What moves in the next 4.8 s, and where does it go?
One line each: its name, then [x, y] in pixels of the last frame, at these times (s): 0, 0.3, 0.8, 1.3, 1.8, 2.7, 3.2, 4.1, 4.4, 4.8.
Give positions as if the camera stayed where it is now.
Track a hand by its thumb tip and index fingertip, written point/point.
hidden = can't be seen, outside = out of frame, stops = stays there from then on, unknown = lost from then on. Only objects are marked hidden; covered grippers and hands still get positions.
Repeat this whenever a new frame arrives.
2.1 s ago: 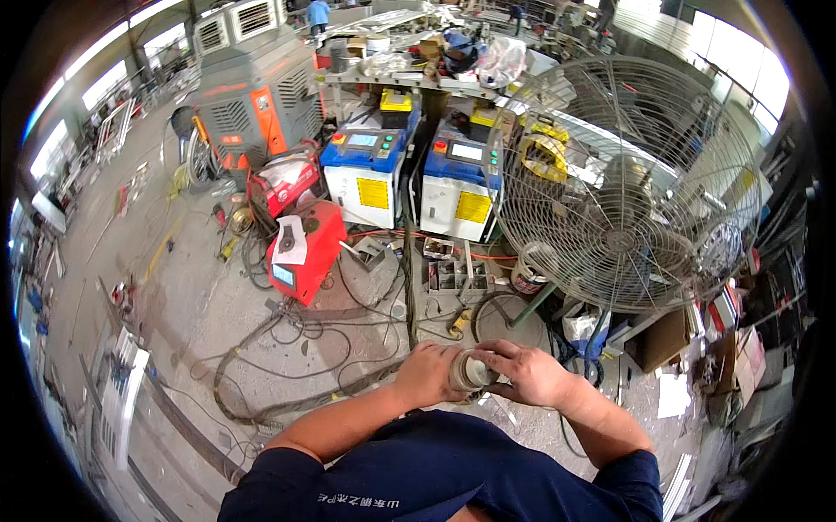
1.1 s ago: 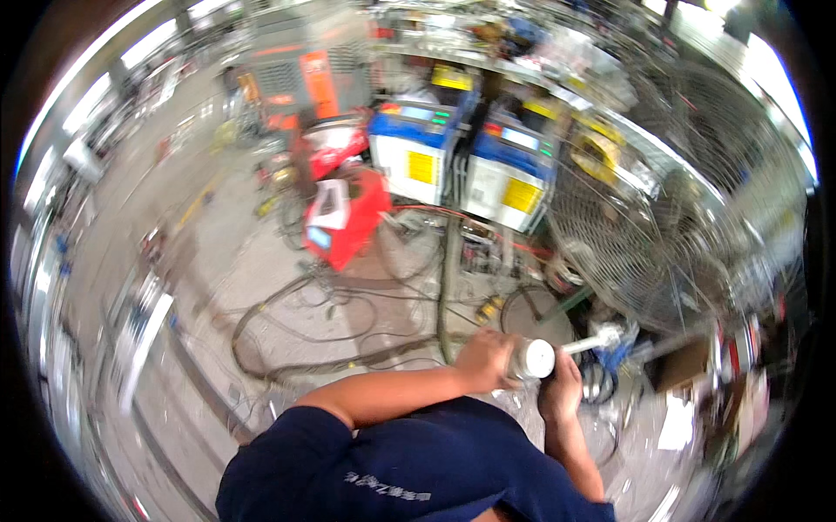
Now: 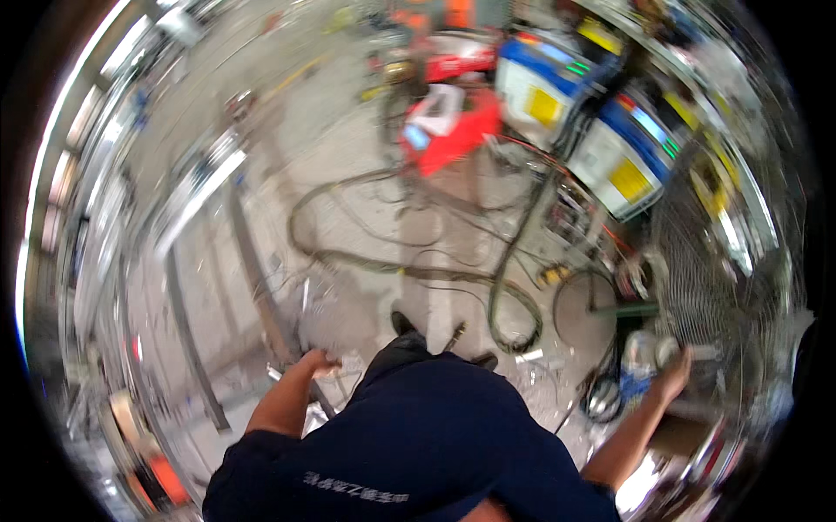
blue corded electric drill: [195, 181] [195, 181] [195, 181] [195, 181] [195, 181] [195, 181] [198, 181] [207, 125] [207, 128] [198, 124]
left hand: [341, 367]/[326, 357] [352, 376]/[343, 377] [287, 359]/[288, 363] [299, 382]/[301, 385] [251, 332]/[256, 335] [183, 298]/[185, 300] [185, 276]/[189, 280] [164, 217]/[167, 221] [126, 222]/[129, 225] [128, 171]/[129, 172]
right hand: [684, 353]/[687, 345] [641, 327]/[648, 328] [497, 205]/[506, 210] [374, 192]/[379, 195] [255, 150]/[261, 151] [215, 186]/[224, 178] [211, 197]/[211, 179] [217, 133]/[221, 134] [217, 135]/[220, 138] [206, 134]/[209, 135]

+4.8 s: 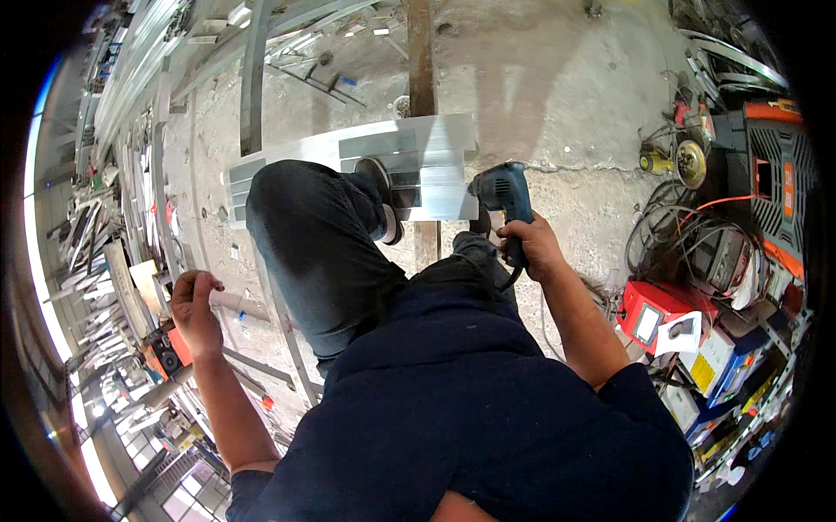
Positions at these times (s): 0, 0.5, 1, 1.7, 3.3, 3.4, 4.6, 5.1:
blue corded electric drill: [506, 193] [416, 220] [404, 222] [401, 218] stops
left hand: [203, 275]/[207, 276] [417, 182]/[429, 207] [396, 213]/[400, 222] [395, 208]/[399, 216] [386, 204]/[384, 220] stops
right hand: [505, 227]/[507, 221] [439, 267]/[440, 221] [421, 259]/[420, 222] [419, 255]/[419, 218] [408, 242]/[415, 213] stops

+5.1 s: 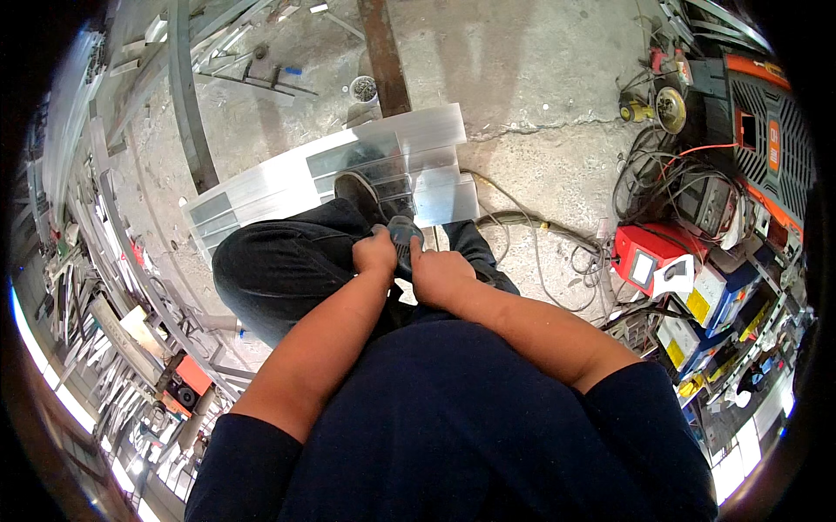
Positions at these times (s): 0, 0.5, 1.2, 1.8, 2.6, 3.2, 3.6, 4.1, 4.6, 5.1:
blue corded electric drill: [402, 241] [405, 241] [405, 236] [399, 224] [401, 218] stops
left hand: [377, 224]/[384, 245] [379, 222]/[384, 245] [388, 222]/[390, 237] [380, 213]/[388, 224] [383, 206]/[385, 218] stops
right hand: [426, 275]/[422, 242] [426, 275]/[421, 239] [430, 267]/[421, 233] [426, 262]/[419, 222] [423, 256]/[418, 215] stops

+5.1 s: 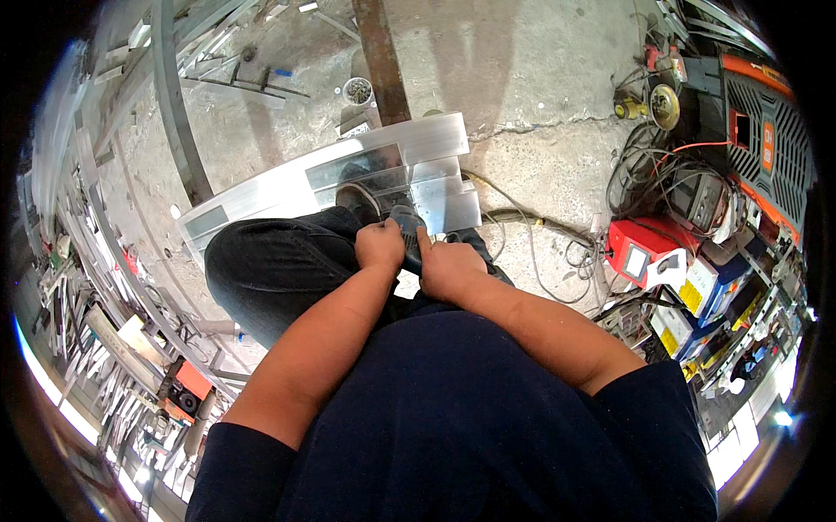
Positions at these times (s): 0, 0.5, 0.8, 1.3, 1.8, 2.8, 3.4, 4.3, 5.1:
blue corded electric drill: [408, 231] [408, 232] [408, 231] [405, 224] [400, 221] [397, 207] stops
left hand: [391, 219]/[391, 229] [391, 220]/[391, 229] [389, 221]/[390, 230] [385, 221]/[391, 231] [377, 207]/[381, 220] [381, 189]/[375, 204] stops
right hand: [432, 271]/[426, 230] [433, 272]/[427, 230] [433, 270]/[427, 230] [434, 265]/[423, 227] [428, 265]/[420, 218] [414, 249]/[416, 209] [413, 249]/[414, 210] [410, 254]/[414, 209] [416, 249]/[414, 211]

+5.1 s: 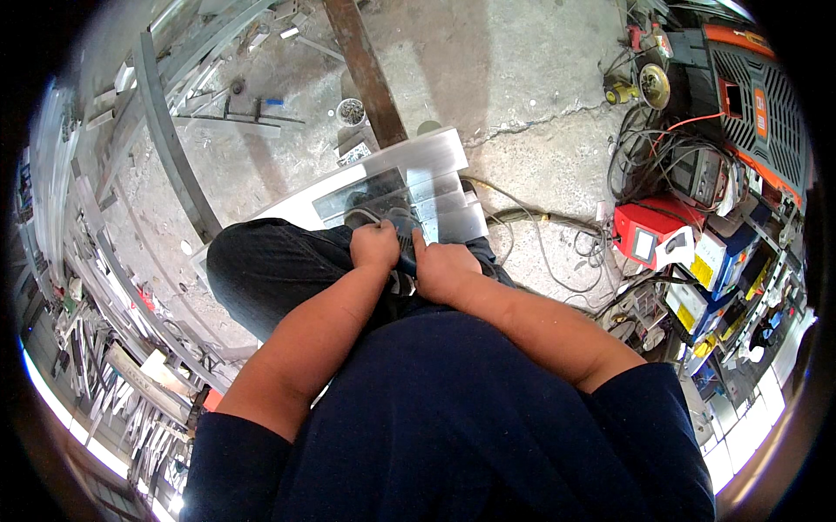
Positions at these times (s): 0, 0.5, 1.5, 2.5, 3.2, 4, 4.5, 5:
blue corded electric drill: [404, 234] [399, 230] [556, 229] [416, 241] [389, 218] [396, 213] stops
left hand: [386, 220]/[385, 232] [378, 224]/[385, 234] [231, 436]/[229, 422] [400, 210]/[411, 214] [373, 203]/[377, 213] stops
right hand: [428, 270]/[422, 234] [427, 270]/[416, 231] [559, 262]/[554, 238] [449, 275]/[437, 228] [412, 256]/[408, 210] stops

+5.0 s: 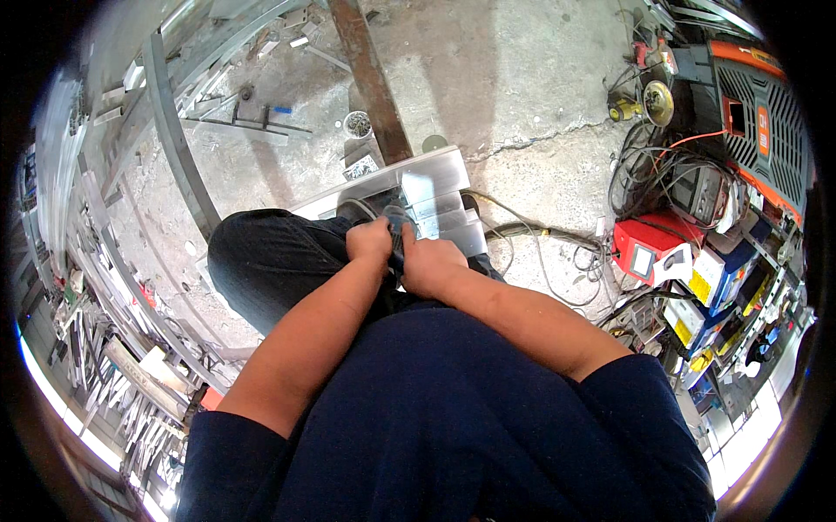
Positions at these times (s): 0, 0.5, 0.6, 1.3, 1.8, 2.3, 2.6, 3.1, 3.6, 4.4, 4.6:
blue corded electric drill: [396, 228] [397, 229] [397, 229] [399, 230] [422, 237] [566, 201] [559, 207] [560, 244] [557, 320] [519, 334] [511, 344]
left hand: [382, 218]/[383, 230] [383, 218]/[383, 232] [383, 218]/[383, 233] [387, 219]/[384, 234] [396, 229]/[402, 230] [227, 385]/[230, 382] [337, 429]/[340, 428] [319, 414]/[315, 411] [296, 354]/[294, 352] [401, 339]/[398, 330] [437, 357]/[434, 349]
right hand: [410, 274]/[413, 227] [410, 277]/[414, 229] [412, 277]/[414, 230] [416, 270]/[412, 226] [457, 280]/[450, 226] [571, 227]/[570, 217] [567, 226]/[566, 220] [560, 260]/[561, 261] [557, 337]/[555, 340] [518, 351]/[515, 353] [512, 364]/[511, 362]

